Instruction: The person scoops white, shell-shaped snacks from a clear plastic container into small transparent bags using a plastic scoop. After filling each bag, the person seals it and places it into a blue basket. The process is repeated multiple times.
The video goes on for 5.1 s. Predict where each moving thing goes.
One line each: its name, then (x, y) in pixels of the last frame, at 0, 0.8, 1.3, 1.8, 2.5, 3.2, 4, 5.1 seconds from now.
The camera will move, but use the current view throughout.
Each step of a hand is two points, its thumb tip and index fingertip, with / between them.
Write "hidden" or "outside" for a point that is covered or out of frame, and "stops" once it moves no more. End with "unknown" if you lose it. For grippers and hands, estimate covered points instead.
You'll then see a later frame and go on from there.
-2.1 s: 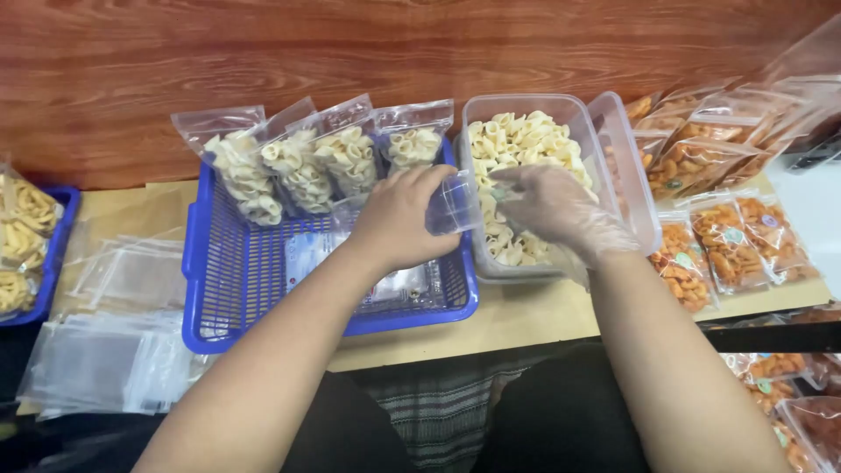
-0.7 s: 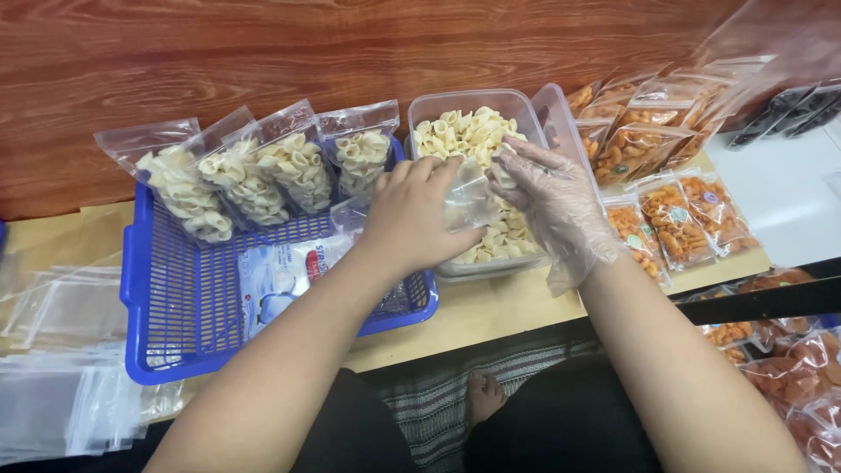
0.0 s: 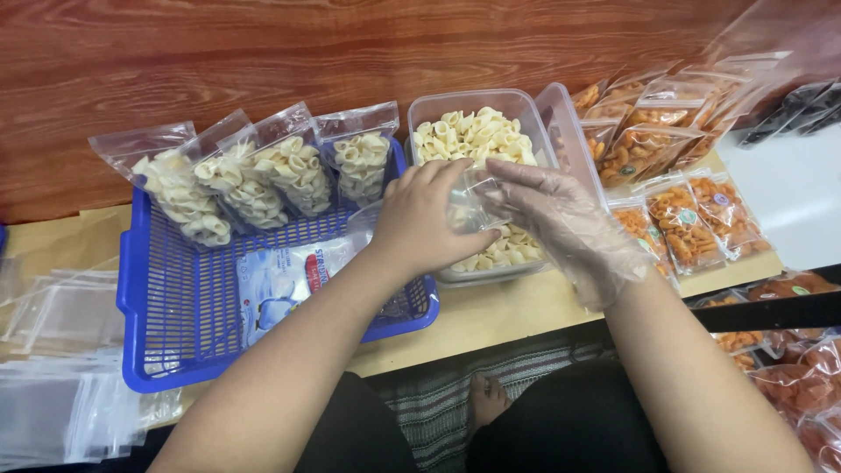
small clear zip bag: (468, 204) (444, 194) (430, 195) (434, 215) (426, 202) (433, 197) (428, 184) (387, 180)
left hand: (499, 237)/(471, 162) (461, 232)/(436, 142) (455, 219)/(435, 156) (449, 257)/(436, 171) (432, 247)/(422, 162) (434, 244)/(429, 158) (429, 229)/(417, 146) (408, 216)/(378, 142)
right hand: (500, 189)/(488, 160) (476, 202)/(478, 162) (427, 217)/(433, 191) (430, 233)/(426, 204) (424, 246)/(426, 230) (462, 204)/(461, 176) (465, 164)/(462, 135) (441, 216)/(441, 207)

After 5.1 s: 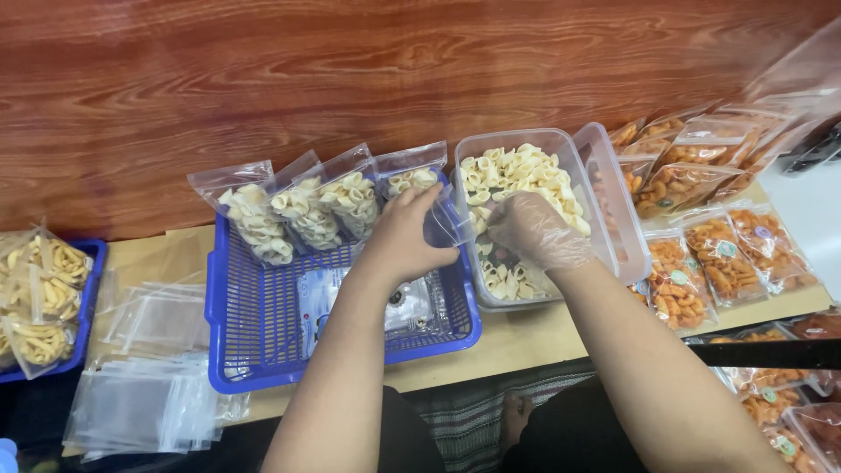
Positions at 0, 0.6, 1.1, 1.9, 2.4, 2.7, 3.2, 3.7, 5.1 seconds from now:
small clear zip bag: (444, 221) (445, 221) (453, 225) (475, 228) (453, 219) (454, 220) (454, 222) (455, 224) (474, 227)
left hand: (463, 254)/(435, 187) (461, 256)/(438, 189) (465, 260)/(446, 190) (484, 267)/(473, 192) (467, 253)/(445, 182) (464, 257)/(448, 186) (464, 259)/(447, 187) (463, 261)/(447, 187) (478, 269)/(462, 194)
right hand: (486, 248)/(486, 239) (492, 229)/(477, 218) (510, 224)/(502, 206) (494, 228)/(483, 203) (476, 253)/(474, 238) (470, 252)/(470, 240) (472, 245)/(472, 239) (469, 236)/(478, 236) (472, 240)/(474, 208)

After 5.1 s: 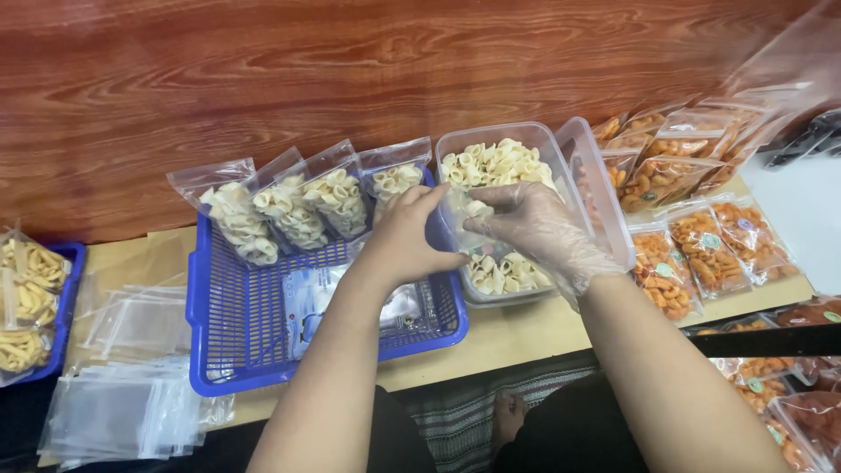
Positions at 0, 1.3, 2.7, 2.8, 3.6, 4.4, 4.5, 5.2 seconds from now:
small clear zip bag: (457, 221) (445, 220) (442, 217) stops
left hand: (461, 263)/(445, 188) (470, 252)/(446, 181) (464, 249)/(436, 178) (462, 246)/(433, 178) stops
right hand: (455, 234)/(457, 202) (497, 239)/(495, 223) (492, 221)/(483, 198) (498, 240)/(478, 215) (484, 245)/(475, 232) (486, 249)/(478, 241) (486, 248)/(475, 239) (481, 245)/(484, 220)

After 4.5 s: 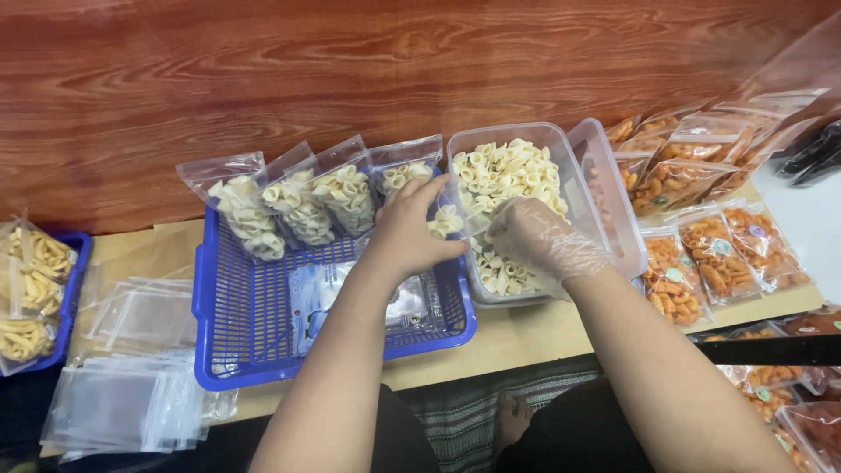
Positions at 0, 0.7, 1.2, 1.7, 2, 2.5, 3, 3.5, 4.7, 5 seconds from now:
small clear zip bag: (447, 217) (449, 217) (472, 226) (470, 221) (467, 220) (445, 237) (450, 224) stops
left hand: (466, 247)/(446, 178) (467, 247)/(448, 177) (491, 263)/(472, 188) (494, 260)/(470, 182) (489, 261)/(472, 183) (483, 271)/(507, 205) (462, 252)/(451, 181) stops
right hand: (495, 248)/(484, 238) (491, 245)/(494, 219) (505, 207)/(509, 183) (488, 207)/(474, 185) (487, 227)/(482, 196) (502, 259)/(451, 256) (513, 229)/(501, 200) (508, 239)/(497, 217) (496, 223)/(485, 210) (490, 221)/(480, 208)

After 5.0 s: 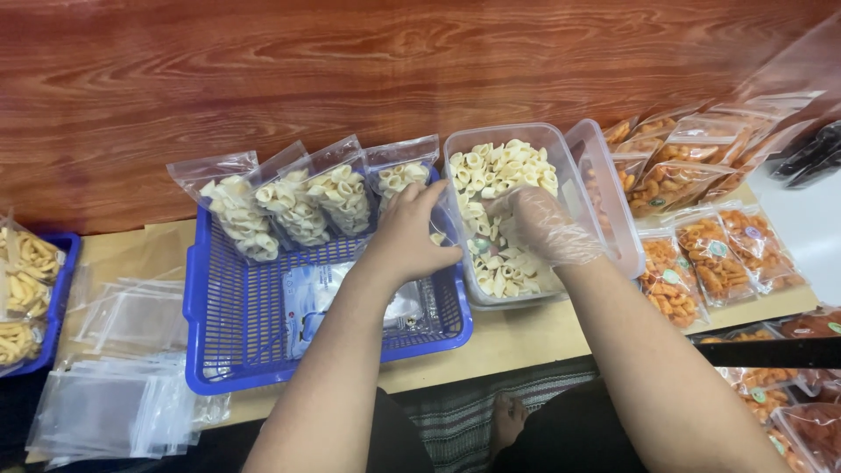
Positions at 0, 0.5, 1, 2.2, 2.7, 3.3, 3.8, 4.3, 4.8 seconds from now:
small clear zip bag: (442, 223) (451, 224) (464, 227) (467, 228) (457, 224) (454, 224) (457, 225) stops
left hand: (459, 252)/(442, 184) (468, 258)/(452, 188) (480, 266)/(467, 191) (480, 263)/(478, 186) (470, 259)/(462, 187) (473, 257)/(461, 187) (473, 258)/(462, 189) (486, 259)/(469, 184) (488, 265)/(478, 185)
right hand: (486, 222)/(476, 210) (485, 207)/(488, 181) (493, 238)/(467, 206) (499, 223)/(484, 211) (526, 265)/(499, 244) (506, 260)/(500, 239) (496, 207)/(502, 180) (476, 221)/(475, 196) (481, 228)/(471, 209)

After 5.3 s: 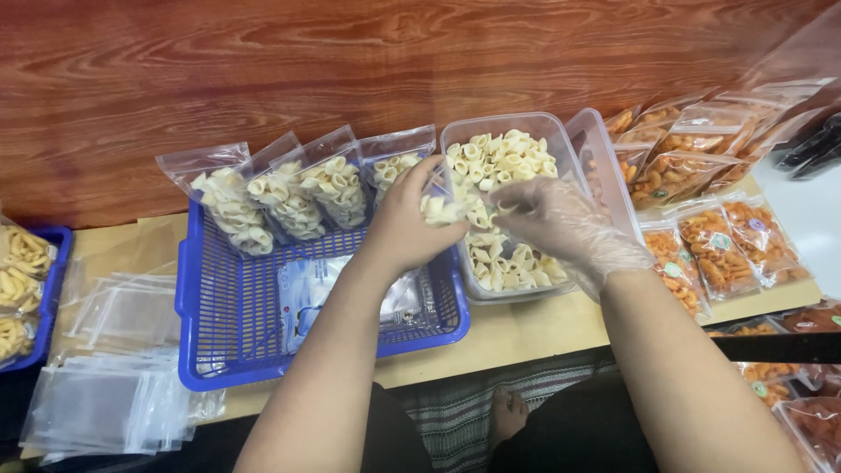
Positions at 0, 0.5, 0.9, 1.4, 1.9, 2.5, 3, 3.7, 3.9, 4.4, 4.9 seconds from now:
small clear zip bag: (442, 206) (443, 213) (443, 213) (444, 213) (452, 221) (461, 225) (405, 234) (445, 230) (448, 221) (426, 205) (430, 212)
left hand: (463, 233)/(442, 161) (464, 239)/(445, 168) (468, 237)/(446, 169) (466, 239)/(446, 170) (470, 257)/(460, 177) (466, 265)/(479, 174) (478, 272)/(511, 198) (468, 247)/(489, 198) (490, 268)/(469, 170) (381, 182)/(383, 190) (377, 197)/(383, 202)
right hand: (491, 222)/(487, 197) (501, 252)/(487, 243) (484, 250)/(475, 236) (487, 262)/(472, 249) (489, 211)/(494, 183) (489, 232)/(473, 201) (474, 263)/(466, 254) (454, 251)/(447, 232) (466, 237)/(458, 215) (483, 216)/(477, 199) (488, 220)/(480, 204)

